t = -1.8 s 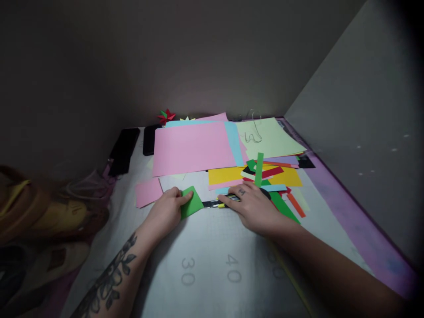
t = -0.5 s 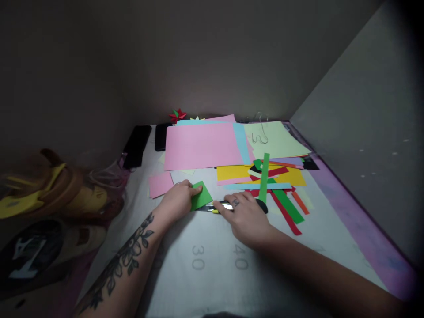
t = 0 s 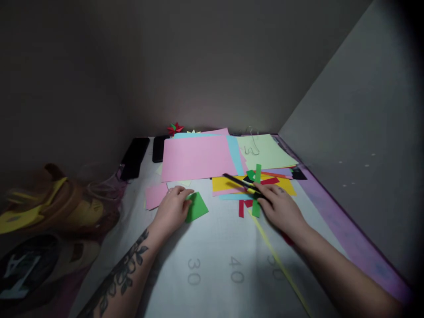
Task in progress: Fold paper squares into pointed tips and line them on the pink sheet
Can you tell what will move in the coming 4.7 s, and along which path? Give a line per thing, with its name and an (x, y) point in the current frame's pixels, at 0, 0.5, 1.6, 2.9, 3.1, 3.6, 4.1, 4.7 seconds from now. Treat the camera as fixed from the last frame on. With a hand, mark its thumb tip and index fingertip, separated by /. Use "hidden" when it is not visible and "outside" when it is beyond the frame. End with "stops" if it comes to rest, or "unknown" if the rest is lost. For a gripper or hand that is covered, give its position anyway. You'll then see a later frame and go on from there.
black and yellow utility knife: (250, 187) (268, 183) stops
green paper squares: (196, 207) (197, 203) (201, 205) (202, 219) (201, 208) (206, 209) (205, 207) (203, 204)
stack of pink and yellow paper squares: (156, 195) (156, 195) (156, 195) (156, 195) (156, 195) (161, 200) (201, 197) (203, 201)
left hand: (189, 201)/(194, 194) (194, 199)/(191, 205) (202, 201)/(198, 201) (204, 208)/(200, 208) (194, 199)/(196, 202) (161, 201)/(152, 189) (191, 200)/(190, 190) (202, 207)/(195, 187)
right hand: (261, 198)/(252, 185) (237, 193)/(230, 184) (210, 221)/(216, 217) (218, 213)/(217, 221) (214, 210)/(207, 198) (213, 205)/(212, 205) (213, 205)/(209, 205) (213, 201)/(210, 192)

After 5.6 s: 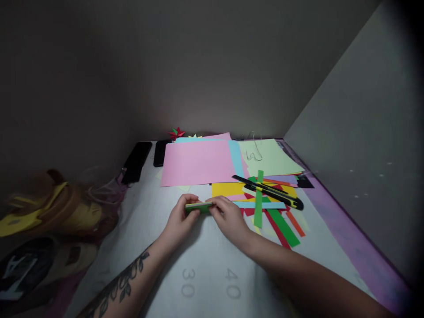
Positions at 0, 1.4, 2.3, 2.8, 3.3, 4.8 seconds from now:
stack of pink and yellow paper squares: (198, 206) (151, 182) (154, 193) stops
left hand: (198, 210)/(198, 201) (144, 193)/(145, 190) (156, 201)/(157, 195) (160, 198)/(157, 194) (159, 198)/(159, 188) (149, 191)/(150, 184)
right hand: (211, 206)/(205, 206) (210, 212)/(206, 211) (206, 227)/(201, 231) (204, 236)/(201, 237) (207, 253)/(199, 219) unknown

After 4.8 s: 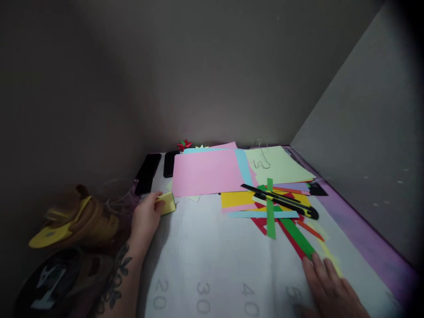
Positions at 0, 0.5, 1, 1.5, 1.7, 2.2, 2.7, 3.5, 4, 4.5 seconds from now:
yellow paper square: hidden hidden (197, 210) (207, 220) (208, 220) (207, 217) (208, 212) (206, 225) (200, 223) (200, 224)
yellow paper square: hidden hidden hidden hidden hidden hidden (194, 209) (169, 196) stops
left hand: (161, 201)/(162, 194) (158, 197)/(159, 202) (189, 211)/(188, 208) (204, 222)/(197, 221) (201, 224)/(200, 215) (195, 221)/(192, 217) (184, 213)/(181, 211) (196, 225)/(203, 218) (192, 223)/(198, 218) (194, 224)/(199, 218)

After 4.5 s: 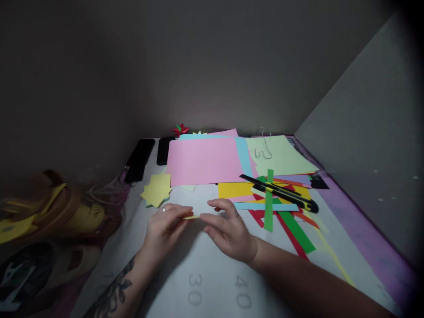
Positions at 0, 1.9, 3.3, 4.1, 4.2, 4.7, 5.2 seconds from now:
yellow paper square: (193, 217) (202, 220) (203, 217) (206, 212) stops
left hand: (187, 217)/(192, 211) (196, 231)/(201, 232) (189, 213)/(188, 222) (196, 230)/(208, 217) stops
right hand: (210, 227)/(201, 219) (216, 228)/(212, 229) (213, 211)/(215, 212) (213, 210)/(213, 209) (213, 210)/(213, 209) (220, 214)/(214, 217) (219, 215)/(210, 214)

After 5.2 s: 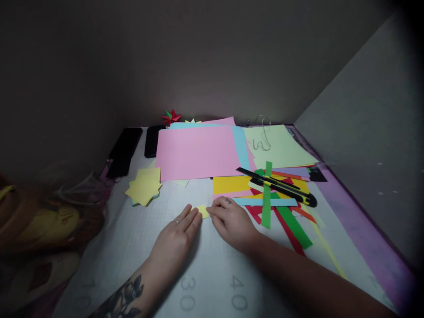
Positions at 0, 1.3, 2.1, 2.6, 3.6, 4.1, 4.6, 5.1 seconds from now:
yellow paper square: (203, 211) (200, 210) (196, 213) (196, 219) (199, 217) (196, 216) stops
left hand: (186, 229)/(202, 216) (187, 231)/(202, 218) (171, 230)/(187, 220) (187, 228)/(189, 221) (196, 243)/(198, 236) (196, 243)/(198, 238) (196, 241)/(198, 236) (196, 243)/(201, 232)
right hand: (213, 213)/(204, 212) (207, 226)/(201, 217) (210, 220)/(209, 216) (209, 219)/(203, 222) (208, 228)/(205, 230) (209, 219)/(208, 225) (206, 216)/(206, 221) (206, 215)/(206, 221)

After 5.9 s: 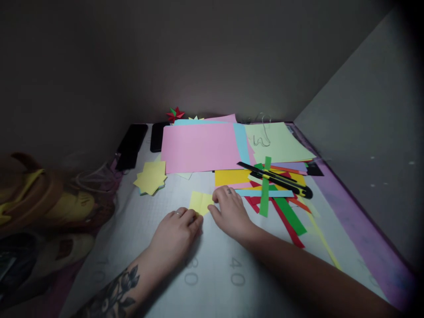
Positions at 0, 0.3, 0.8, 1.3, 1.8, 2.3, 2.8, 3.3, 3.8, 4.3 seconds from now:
left hand: (197, 228)/(200, 222) (197, 228)/(201, 221) (190, 219)/(197, 217) (195, 216)/(197, 220) (193, 210)/(194, 215) (194, 210)/(194, 214) (194, 210)/(192, 213) (185, 212)/(188, 212) stops
right hand: (214, 204)/(213, 202) (215, 215)/(203, 216) (212, 216)/(195, 213) (220, 219)/(200, 222) (218, 220)/(200, 218) (215, 221)/(200, 222) (216, 222)/(201, 223) (214, 223)/(196, 221) (215, 223)/(198, 223) (208, 228)/(197, 219)

